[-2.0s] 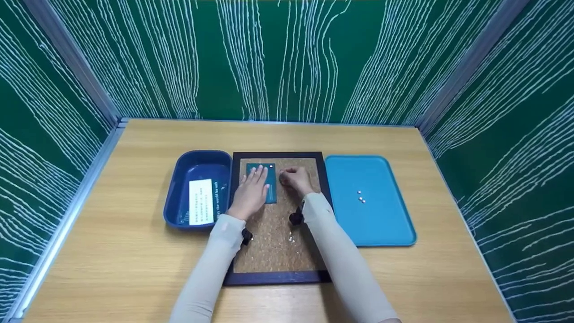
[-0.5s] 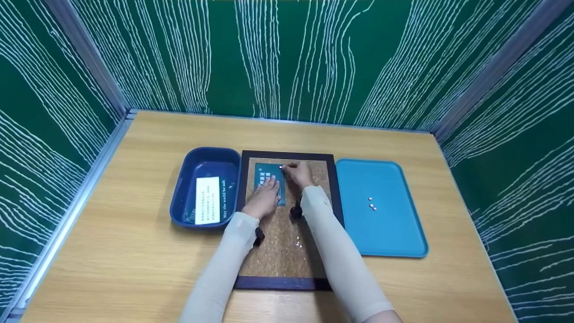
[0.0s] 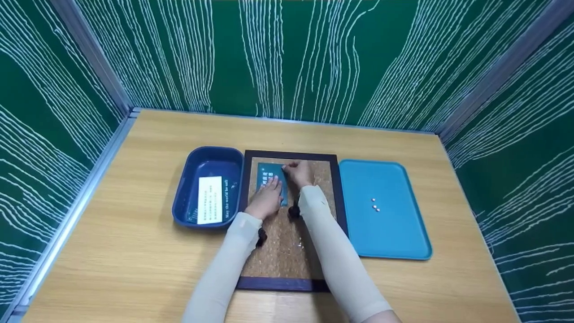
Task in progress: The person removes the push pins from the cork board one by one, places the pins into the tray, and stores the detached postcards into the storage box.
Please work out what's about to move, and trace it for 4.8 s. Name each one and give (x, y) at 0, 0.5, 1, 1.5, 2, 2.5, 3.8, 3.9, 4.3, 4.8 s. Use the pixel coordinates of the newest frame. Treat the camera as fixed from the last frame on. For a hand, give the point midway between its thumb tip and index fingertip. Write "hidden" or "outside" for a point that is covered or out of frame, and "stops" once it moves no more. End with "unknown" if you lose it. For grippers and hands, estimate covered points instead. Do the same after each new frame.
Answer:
small white push pin: (283, 167) (283, 168) (283, 168) (284, 168) (286, 168) (292, 169) (329, 170) (332, 172) (345, 174) (361, 179)
right hand: (296, 166) (296, 166) (296, 168) (296, 167) (297, 168) (304, 170) (343, 171) (346, 171) (358, 174) (374, 179)

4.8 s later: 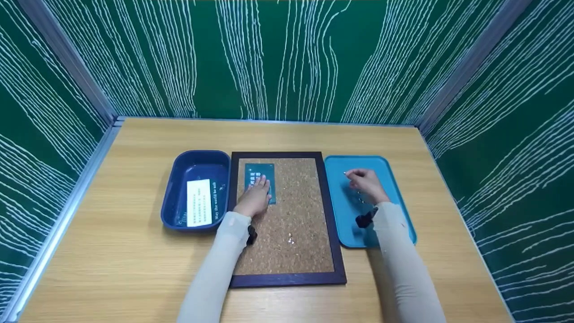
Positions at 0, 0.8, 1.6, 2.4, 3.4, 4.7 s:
small white push pin: (345, 173) (359, 179) (363, 184) (345, 189) stops
right hand: (358, 172) (372, 178) (376, 183) (377, 185) (369, 173) (324, 164)

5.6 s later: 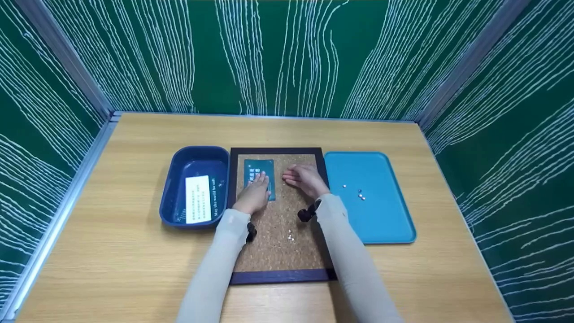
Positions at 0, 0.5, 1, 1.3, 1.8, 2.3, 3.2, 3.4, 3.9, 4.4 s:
right hand: (301, 167) (295, 169) (293, 170) (292, 170) (292, 170) (292, 171) (291, 172) (291, 172) (291, 171) (286, 171)

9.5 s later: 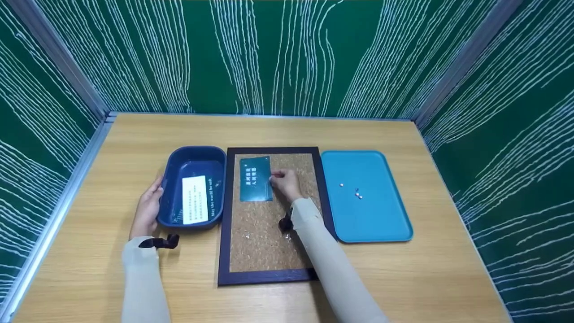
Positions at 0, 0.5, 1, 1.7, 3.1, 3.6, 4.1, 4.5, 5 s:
teal postcard with white Chinese characters: (256, 179) (256, 179) (255, 178) (255, 177) (235, 167) (220, 171) (205, 176) (197, 179) (195, 182)
right hand: (282, 175) (283, 175) (282, 174) (283, 173) (263, 164) (249, 167) (234, 171) (226, 174) (223, 176)

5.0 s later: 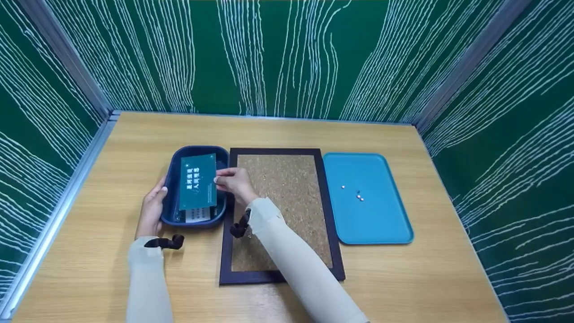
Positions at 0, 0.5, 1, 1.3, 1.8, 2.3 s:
teal postcard with white Chinese characters: (198, 181) (197, 182) (197, 184) (201, 186) (197, 196) (197, 196)

